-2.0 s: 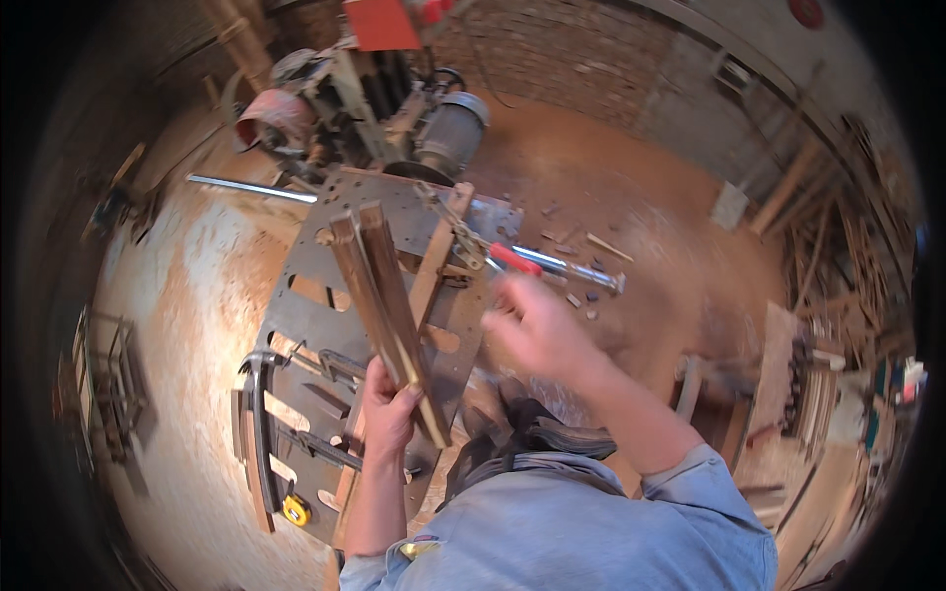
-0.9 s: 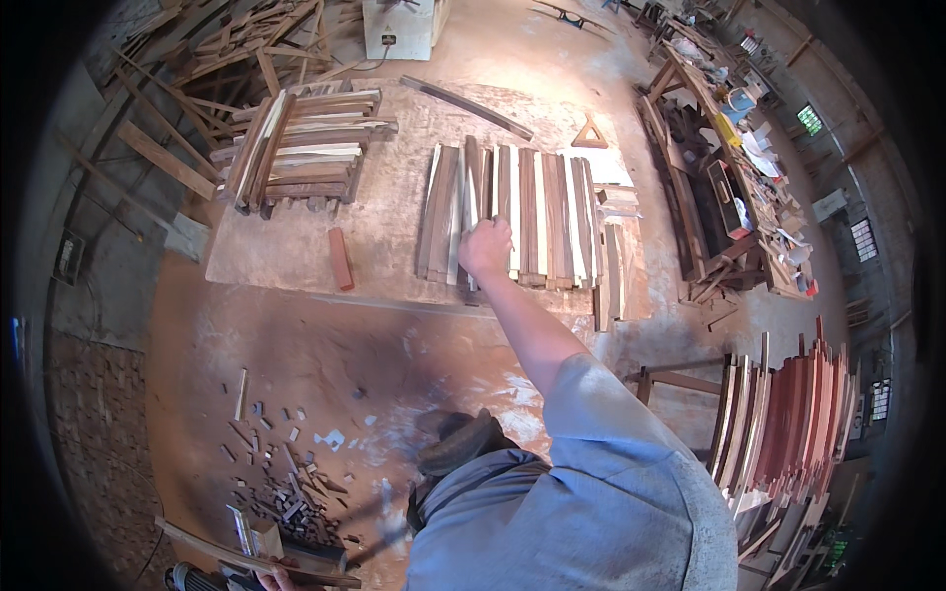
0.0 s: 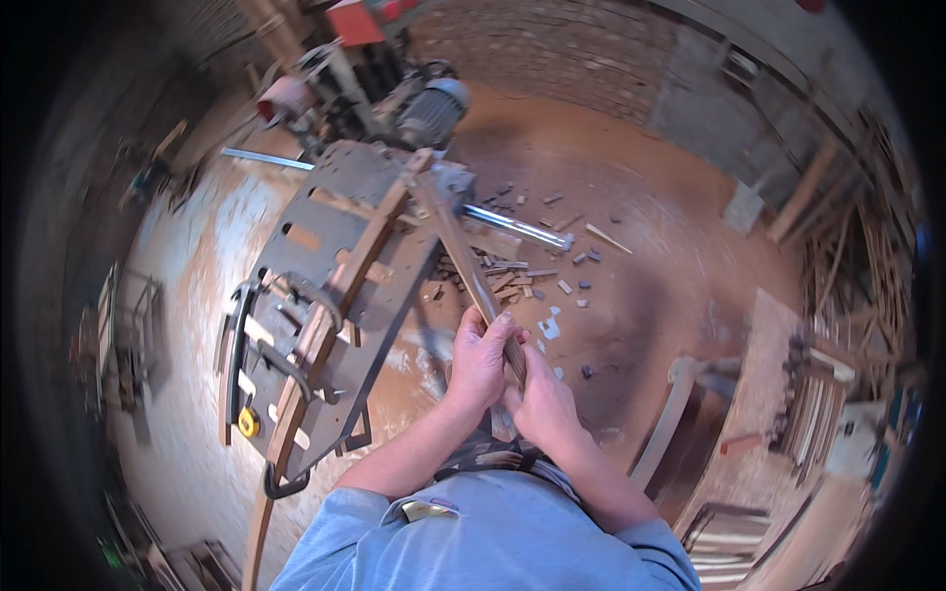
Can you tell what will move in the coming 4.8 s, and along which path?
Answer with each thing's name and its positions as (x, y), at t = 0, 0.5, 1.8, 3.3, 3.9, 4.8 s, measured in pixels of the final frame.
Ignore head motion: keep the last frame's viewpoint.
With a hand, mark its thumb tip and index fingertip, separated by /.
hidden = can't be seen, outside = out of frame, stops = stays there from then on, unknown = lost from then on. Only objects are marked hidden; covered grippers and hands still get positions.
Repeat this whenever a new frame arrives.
curved brown wooden strip: (473, 281) (340, 291) (402, 215) hidden hidden hidden
left hand: (507, 317)/(500, 302) (314, 303)/(307, 292) (394, 209)/(394, 218) (355, 587)/(365, 581) outside outside
right hand: (502, 387)/(519, 358) (421, 232)/(418, 192) (446, 210)/(458, 193) (343, 461)/(345, 458) (311, 537)/(313, 529) outside

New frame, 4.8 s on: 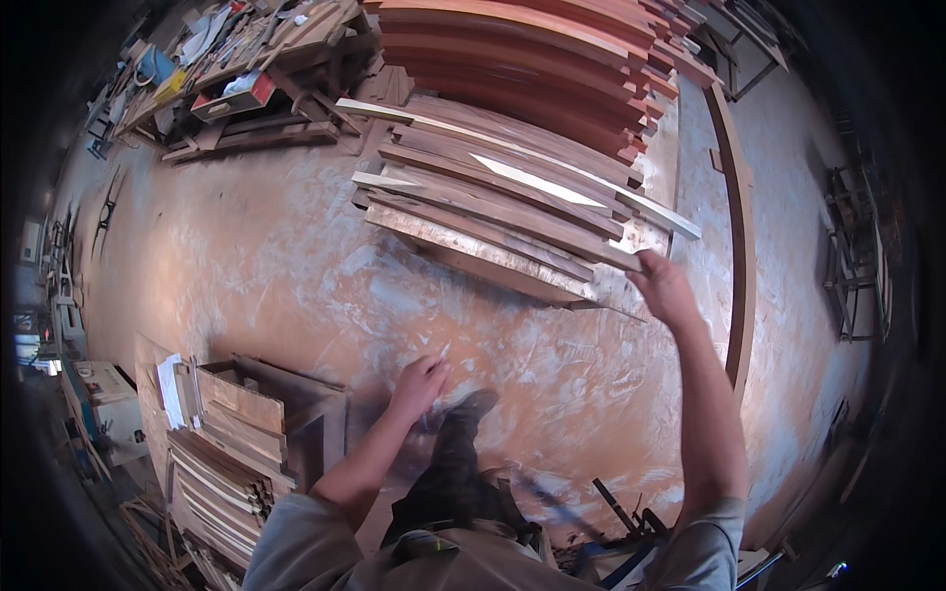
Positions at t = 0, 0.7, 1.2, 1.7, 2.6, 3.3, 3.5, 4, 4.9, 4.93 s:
curved wooden strip with pale tip: (510, 216) (652, 398) outside outside outside outside stops
left hand: (446, 365)/(448, 372) (662, 386)/(662, 367) outside outside outside outside outside outside outside outside
right hand: (629, 275)/(636, 266) (653, 515)/(633, 507) outside outside outside outside outside outside outside outside

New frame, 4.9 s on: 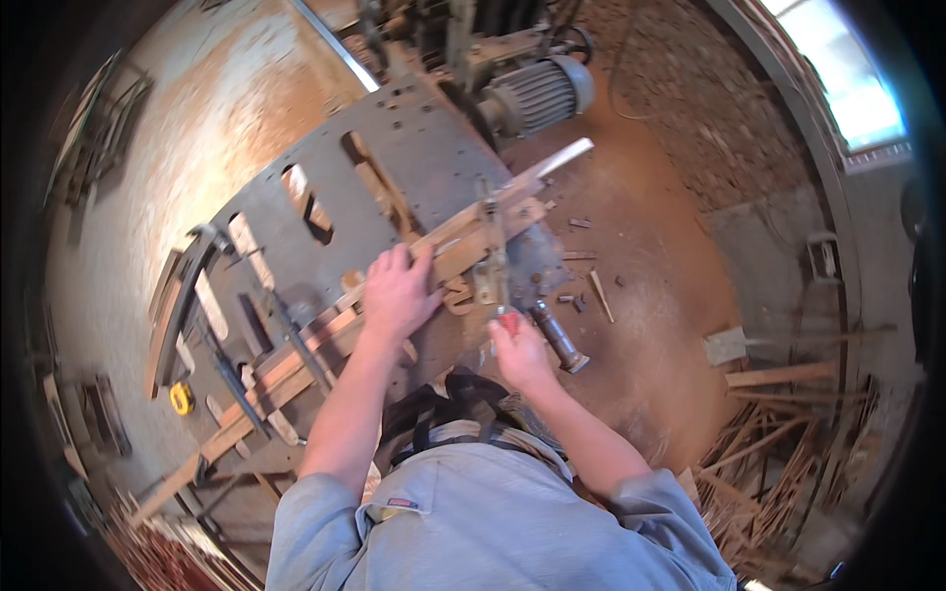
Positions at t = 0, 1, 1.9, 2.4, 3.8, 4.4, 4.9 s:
curved brown wooden strip: (452, 247) (451, 228) (446, 220) (445, 218) (439, 214) (435, 204) (436, 193)
curved wooden strip with pale tip: (460, 223) (472, 209) (442, 216) (440, 215) (437, 213) (429, 203) (432, 190)
toggle clamp with red handle: (504, 297) (514, 300) (514, 301) (512, 304) (513, 316) (508, 320) (522, 346)
slotted metal sliding table with wooden fence: (333, 276) (337, 251) (318, 259) (319, 256) (318, 258) (309, 257) (324, 277)
left hand: (441, 293)/(429, 248) (435, 285)/(424, 240) (436, 275)/(425, 232) (440, 268)/(426, 225) (434, 269)/(420, 227) (426, 224)/(414, 205) (426, 211)/(414, 184)
right hand: (494, 325)/(502, 316) (487, 316)/(495, 309) (489, 303)/(494, 298) (493, 294)/(497, 299) (484, 299)/(488, 296) (500, 299)/(509, 293) (502, 307)/(507, 314)

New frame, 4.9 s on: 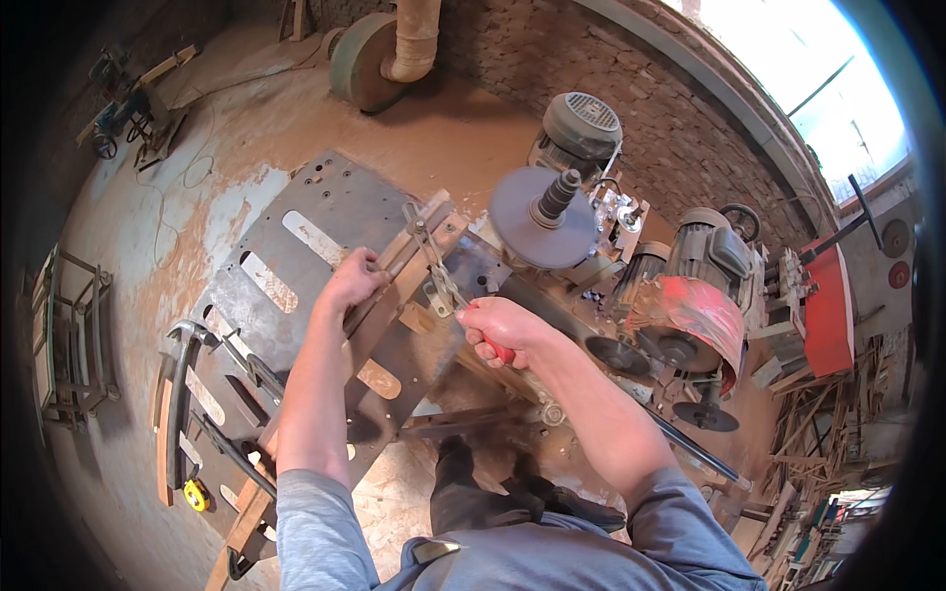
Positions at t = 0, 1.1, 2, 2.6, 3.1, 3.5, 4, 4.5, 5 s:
curved brown wooden strip: (390, 266) outside (323, 530) (725, 336) hidden outside hidden hidden hidden
curved wooden strip with pale tip: (383, 259) outside (294, 513) (608, 288) (770, 406) (731, 380) (695, 371) (710, 483) (248, 194)
toggle clamp with red handle: (455, 298) (520, 364) (561, 385) hidden hidden hidden hidden hidden (526, 205)
slotted metal sliding table with wooden fence: (299, 332) (340, 382) (355, 408) (254, 351) stops
left hand: (382, 275)/(368, 260) outside/(303, 583) (334, 547)/(316, 518) (579, 420)/(561, 366) (754, 436)/(757, 398) (729, 410)/(711, 372) (694, 390)/(686, 363) (642, 484)/(714, 420) (186, 295)/(172, 283)
right hand: (458, 317)/(467, 325) (535, 390)/(539, 407) (572, 392)/(575, 404) (568, 549)/(651, 451) outside outside (708, 582)/(717, 579) (664, 556)/(674, 537) (654, 319)/(663, 268)

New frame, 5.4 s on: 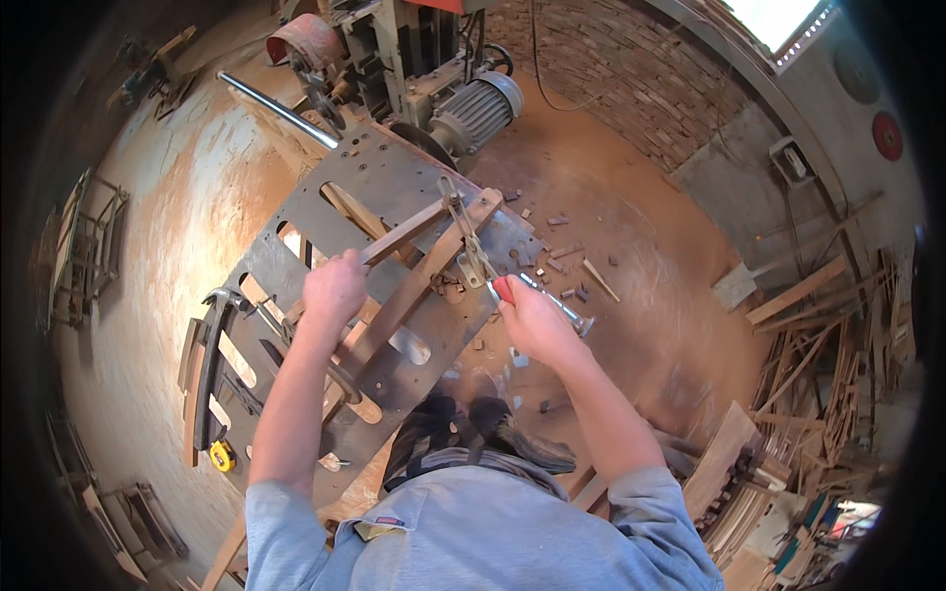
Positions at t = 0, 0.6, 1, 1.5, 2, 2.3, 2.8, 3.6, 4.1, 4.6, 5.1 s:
curved wooden strip with pale tip: (377, 250) (431, 253) stops
curved dark wooden strip: hidden hidden hidden hidden outside outside outside outside (248, 503) (341, 272) (393, 231)
toggle clamp with red handle: (491, 273) (487, 274) (481, 267) hidden hidden hidden hidden hidden (476, 305) (486, 264) (486, 264)
left hand: (364, 270)/(350, 270) (413, 258)/(414, 259) (413, 272)/(413, 270) (360, 401)/(355, 392) outside outside outside outside (276, 532)/(279, 523) (325, 303)/(317, 293) (389, 245)/(385, 239)
right hand: (503, 305)/(512, 292) (512, 304)/(513, 284) (508, 301)/(506, 280) (454, 330)/(441, 324) (347, 553)/(346, 545) (334, 585)/(335, 576) (324, 585)/(324, 577) (355, 571)/(353, 563) (468, 449)/(460, 429) (504, 308)/(526, 277) (497, 284)/(501, 286)

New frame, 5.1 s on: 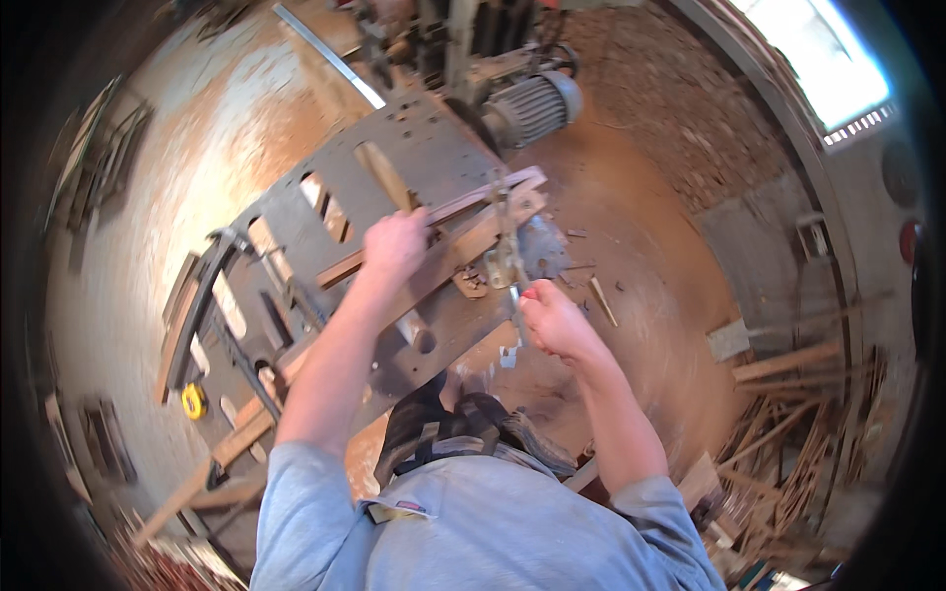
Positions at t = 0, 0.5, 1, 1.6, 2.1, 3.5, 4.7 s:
curved wooden strip with pale tip: (451, 241) (451, 241) (451, 241) (476, 235) (464, 231) (465, 238) (459, 226)
curved dark wooden strip: (432, 219) (455, 226) (459, 226) (461, 226) (464, 217) (461, 224) (464, 214)
slotted metal sliding table with wooden fence: (347, 273) (347, 273) (347, 273) (347, 273) (353, 263) (355, 273) (362, 260)
left hand: (424, 232)/(421, 224) (452, 235)/(451, 227) (447, 232)/(454, 225) (471, 274)/(453, 230) (460, 274)/(452, 231) (463, 274)/(454, 235) (456, 269)/(449, 230)
right hand: (523, 299)/(526, 300) (534, 298)/(533, 301) (528, 306)/(534, 295) (524, 311)/(539, 289) (518, 305)/(516, 309) (550, 193)/(559, 190) (500, 299)/(502, 300)

